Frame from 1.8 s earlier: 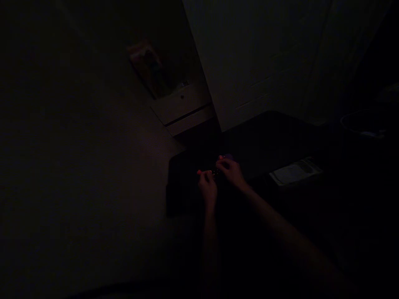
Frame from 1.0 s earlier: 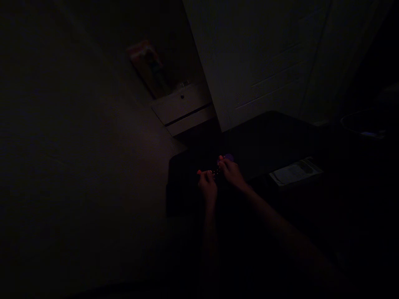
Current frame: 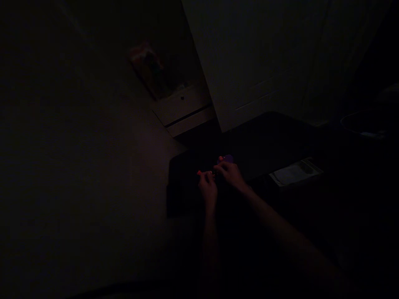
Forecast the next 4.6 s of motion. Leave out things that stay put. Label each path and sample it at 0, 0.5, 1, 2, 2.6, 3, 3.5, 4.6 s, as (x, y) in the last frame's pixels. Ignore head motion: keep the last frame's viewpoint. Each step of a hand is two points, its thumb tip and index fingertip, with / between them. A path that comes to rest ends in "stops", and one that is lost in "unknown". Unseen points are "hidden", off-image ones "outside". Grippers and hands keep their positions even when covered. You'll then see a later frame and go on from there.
right hand: (214, 166)/(215, 170) (215, 164)/(215, 167) (217, 167)/(214, 164) (215, 176)/(212, 177) (215, 176)/(212, 175) (216, 176)/(211, 175) (214, 172)/(211, 172) (213, 173)/(212, 175)

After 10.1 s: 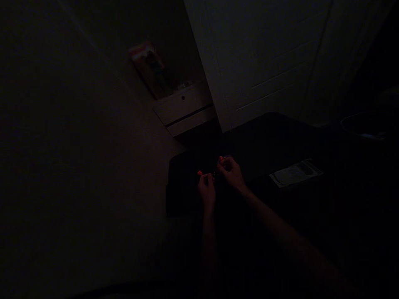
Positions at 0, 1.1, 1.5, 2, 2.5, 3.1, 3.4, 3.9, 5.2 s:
right hand: (218, 165)/(221, 164) (215, 165)/(215, 167) (215, 166)/(214, 167) (215, 167)/(215, 168) (214, 167)/(216, 169) (217, 163)/(216, 168) (215, 166)/(217, 171) stops

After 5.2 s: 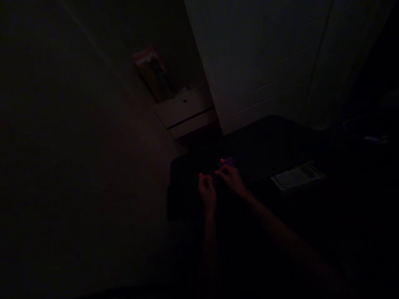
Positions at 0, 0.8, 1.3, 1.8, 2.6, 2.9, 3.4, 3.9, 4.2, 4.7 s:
right hand: (215, 170)/(217, 175) (217, 170)/(216, 171) (217, 172)/(215, 171) (217, 172)/(215, 171) (216, 173)/(217, 171) (217, 172)/(217, 172) (219, 171)/(216, 170) (221, 168)/(216, 168) stops

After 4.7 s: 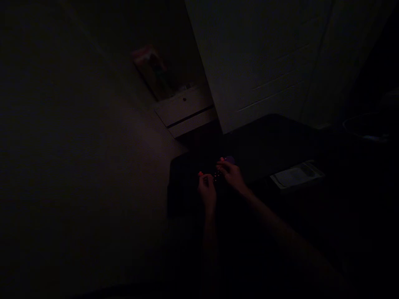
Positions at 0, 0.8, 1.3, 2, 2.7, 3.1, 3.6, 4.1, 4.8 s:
right hand: (218, 167)/(216, 164) (217, 170)/(215, 166) (217, 170)/(216, 167) (216, 172)/(215, 170) (217, 175)/(213, 175) (217, 176)/(212, 174) (215, 171)/(213, 170) (211, 175)/(209, 176) (214, 173)/(213, 177)

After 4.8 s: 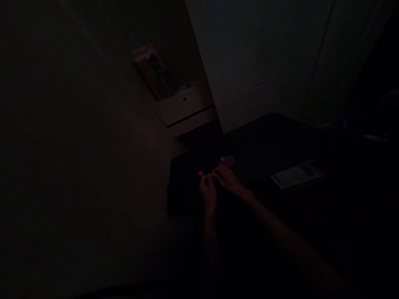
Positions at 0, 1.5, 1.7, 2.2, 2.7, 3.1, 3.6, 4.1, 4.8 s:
right hand: (214, 174)/(213, 177) (222, 162)/(221, 167) (220, 164)/(220, 168) (218, 166)/(219, 169) (214, 171)/(213, 173) (213, 173)/(213, 174) (213, 174)/(212, 175) (214, 171)/(214, 174) (217, 167)/(217, 171)

